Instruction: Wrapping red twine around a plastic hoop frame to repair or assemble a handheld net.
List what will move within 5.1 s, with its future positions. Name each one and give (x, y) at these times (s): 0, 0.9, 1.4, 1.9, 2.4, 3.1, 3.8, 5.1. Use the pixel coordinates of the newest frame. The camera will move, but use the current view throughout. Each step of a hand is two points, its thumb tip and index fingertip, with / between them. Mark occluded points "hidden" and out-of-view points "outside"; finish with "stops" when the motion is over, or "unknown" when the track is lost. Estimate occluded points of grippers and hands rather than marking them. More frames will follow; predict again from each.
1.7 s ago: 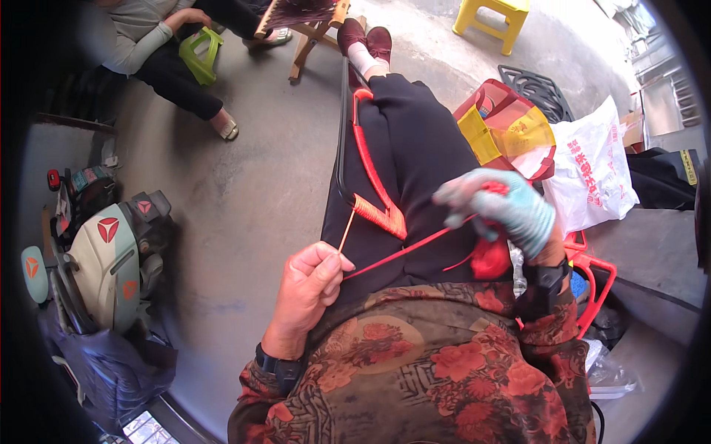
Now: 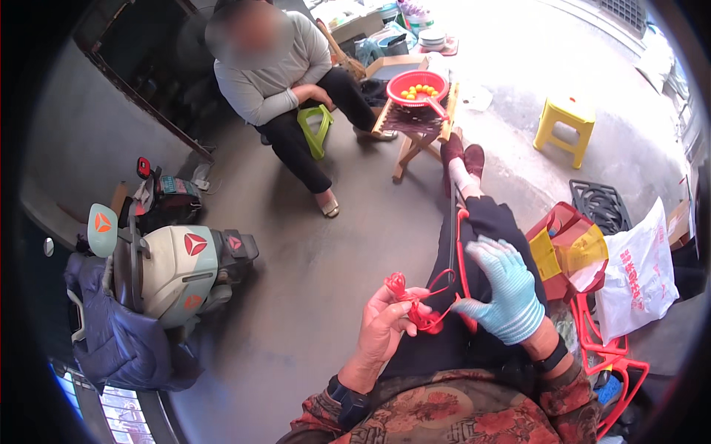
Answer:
red twine bundle: (413, 305) (393, 296) (443, 303) (460, 286) (500, 335) (458, 308) (460, 279) (345, 276)
left hand: (408, 300)/(411, 283) (399, 301)/(390, 279) (456, 305)/(433, 273) (446, 291)/(449, 283) (395, 312)/(409, 330) (419, 356)/(423, 366) (451, 294)/(453, 274) (317, 269)/(329, 269)
right hand: (461, 299)/(475, 249) (461, 312)/(457, 313) (486, 313)/(482, 316) (467, 284)/(470, 266) (506, 326)/(492, 304) (445, 313)/(458, 298) (459, 283)/(464, 262) (472, 309)/(467, 314)

